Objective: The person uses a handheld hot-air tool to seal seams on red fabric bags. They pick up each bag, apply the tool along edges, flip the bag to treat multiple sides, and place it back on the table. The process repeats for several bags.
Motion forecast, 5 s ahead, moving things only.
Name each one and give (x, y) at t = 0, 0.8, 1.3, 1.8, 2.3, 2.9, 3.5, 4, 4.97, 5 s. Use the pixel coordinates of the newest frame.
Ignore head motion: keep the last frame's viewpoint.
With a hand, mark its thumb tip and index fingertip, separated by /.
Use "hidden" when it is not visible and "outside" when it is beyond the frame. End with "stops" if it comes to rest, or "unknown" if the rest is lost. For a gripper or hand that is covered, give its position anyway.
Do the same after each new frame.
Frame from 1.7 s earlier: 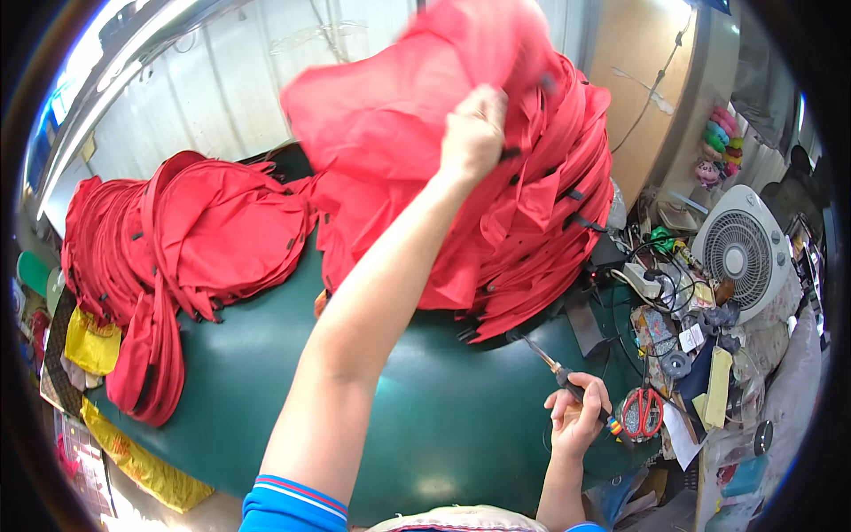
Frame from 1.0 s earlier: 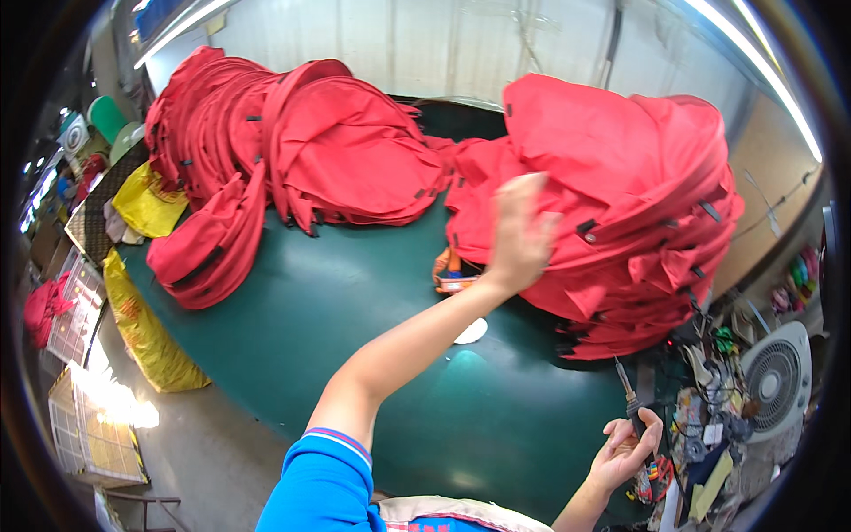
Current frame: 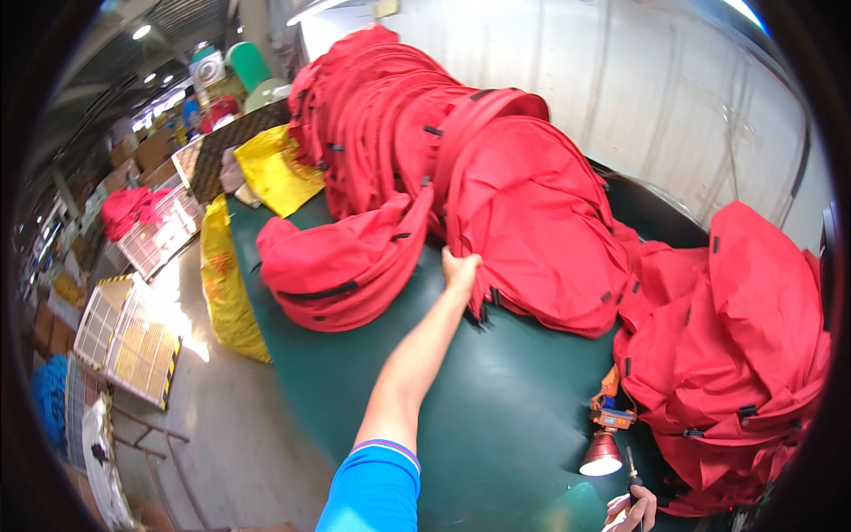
soldering iron with rainbow band: (636, 489) (601, 461) (589, 471) (581, 467) (604, 529) outside outside outside outside outside
headlamp with orange strap: (608, 423) (611, 436) (599, 455) (575, 447) (563, 512) (563, 512) (563, 512) hidden hidden hidden
red fabric canopy with bear print: (535, 223) (435, 349) (427, 345) (431, 331) (529, 401) (566, 483) (517, 449) (532, 460) (558, 484) (562, 504)
stack of red fabric canopies: (529, 246) (431, 350) (416, 347) (345, 388) stops
left hand: (476, 258)/(456, 245) (323, 369)/(304, 353) (301, 351)/(285, 334) (350, 355)/(336, 349) (466, 496)/(458, 466) (466, 512)/(457, 465) (521, 529)/(527, 494) outside/(529, 522) outside/(512, 504) outside/(513, 501)
right hand: (644, 498)/(630, 487) (584, 467)/(592, 460) (573, 472)/(580, 465) (563, 468)/(569, 464) (587, 527)/(594, 513) outside outside outside outside outside

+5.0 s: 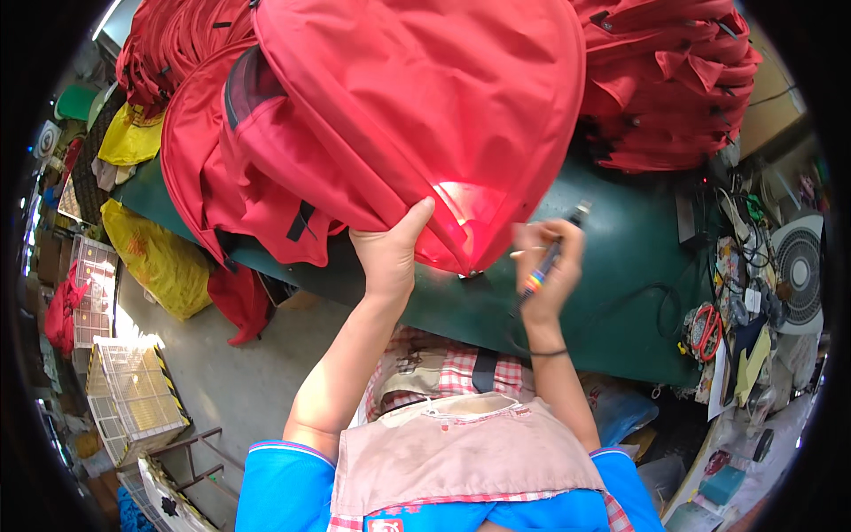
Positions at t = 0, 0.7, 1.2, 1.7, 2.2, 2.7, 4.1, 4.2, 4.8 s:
soldering iron with rainbow band: (553, 253) (515, 299) outside hidden (427, 66) (546, 320) (501, 333) (500, 332) (623, 178)
red fabric canopy with bear print: (419, 120) (393, 103) (187, 107) (76, 112) (257, 101) (328, 135) (345, 127) (337, 127) (266, 68)
left hand: (432, 202)/(390, 165) (456, 188)/(423, 169) (423, 363)/(423, 277) (394, 181)/(383, 160) (435, 225)/(422, 187) (429, 218)/(422, 193) (408, 176)/(405, 195) (410, 177)/(400, 210) (367, 193)/(358, 174)
right hand: (522, 229)/(547, 221) (478, 258)/(463, 245) (412, 19)/outside unknown

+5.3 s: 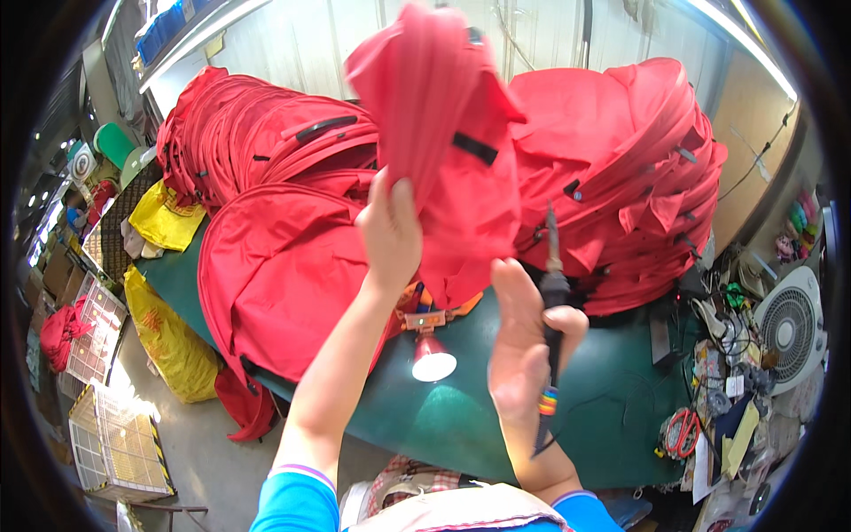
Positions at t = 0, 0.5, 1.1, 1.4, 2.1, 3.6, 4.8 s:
soldering iron with rainbow band: (553, 326) (563, 307) (472, 359) (408, 382) (486, 319) (498, 397) (468, 459)
red fabric canopy with bear print: (445, 146) (485, 160) (422, 185) (422, 185) (422, 185) hidden hidden
red fabric canopy with bear print: (293, 273) (293, 273) (301, 286) (304, 291) (367, 282) (401, 307) (407, 313)
left hand: (402, 183)/(402, 171) (477, 217)/(473, 193) (226, 328)/(224, 322) (399, 383)/(362, 360) (396, 380)/(397, 351) (412, 398)/(406, 375) (435, 366)/(418, 349)
right hand: (539, 355)/(543, 317) (561, 325)/(557, 304) (455, 362)/(455, 348) (364, 381)/(387, 363) (441, 307)/(476, 313) (460, 371)/(473, 358) (442, 435)/(435, 428)

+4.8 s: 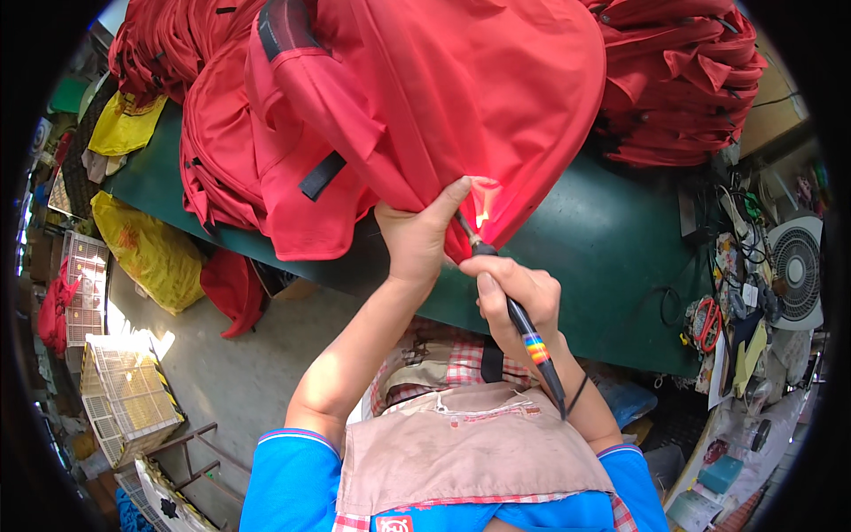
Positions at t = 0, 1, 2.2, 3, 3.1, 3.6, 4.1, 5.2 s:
soldering iron with rainbow band: (516, 313) hidden (542, 332) (566, 203) (511, 174) (531, 325) (533, 291) (649, 101)
red fabric canopy with bear print: (425, 113) (101, 124) (417, 104) (421, 102) (405, 108) (441, 97) (447, 93) outside
left hand: (464, 182)/(439, 163) (264, 233)/(239, 228) (451, 205)/(443, 182) (463, 217)/(454, 191) (433, 213)/(421, 191) (434, 186)/(431, 184) (439, 192)/(435, 204) (538, 17)/(536, 8)

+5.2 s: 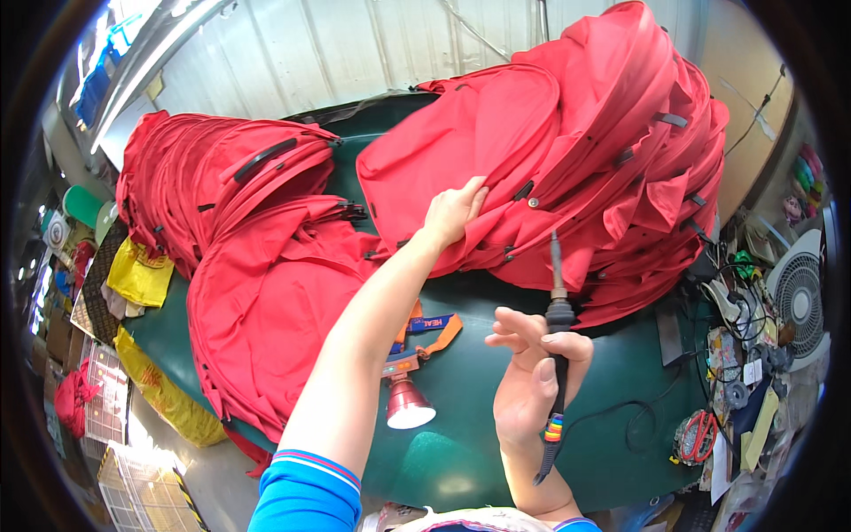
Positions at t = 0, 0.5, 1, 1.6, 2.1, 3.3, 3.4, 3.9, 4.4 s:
soldering iron with rainbow band: (558, 352) (483, 402) (449, 441) (422, 476) (473, 360) (487, 501) (488, 501) (510, 436) (517, 455)
red fabric canopy with bear print: (465, 146) (392, 200) (392, 200) (392, 200) (392, 200) hidden hidden hidden hidden
red fabric canopy with bear print: (273, 313) (306, 313) (330, 286) (369, 303) (365, 284) (369, 306) (373, 308) (387, 294) (398, 290)
left hand: (487, 187)/(485, 173) (218, 391)/(209, 388) (222, 350)/(201, 347) (416, 466)/(405, 434) (386, 415)/(390, 389) (433, 428)/(416, 397) (436, 430)/(423, 404) (387, 442)/(376, 418) (402, 430)/(365, 395)
right hand: (550, 361)/(551, 335) (467, 397)/(465, 379) (431, 432)/(425, 417) (373, 451)/(394, 479) (440, 347)/(450, 357) (462, 470)/(453, 463) (458, 469)/(451, 463) (475, 407)/(482, 397) (495, 435)/(518, 416)

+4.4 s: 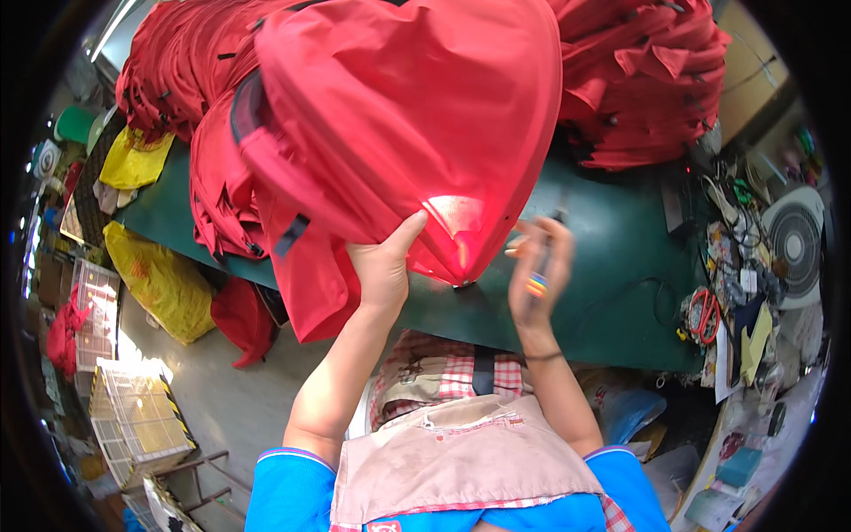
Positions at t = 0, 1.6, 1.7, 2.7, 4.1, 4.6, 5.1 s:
soldering iron with rainbow band: (544, 259) hidden hidden (581, 263) (520, 312) (482, 337) (555, 139)
red fabric canopy with bear print: (406, 140) (249, 88) (246, 85) (403, 129) (412, 124) (447, 120) (403, 102)
left hand: (422, 217)/(385, 182) (412, 231)/(375, 191) (413, 213)/(381, 179) (428, 236)/(420, 208) (420, 199)/(417, 194) (447, 202)/(436, 211) (375, 180)/(375, 151)

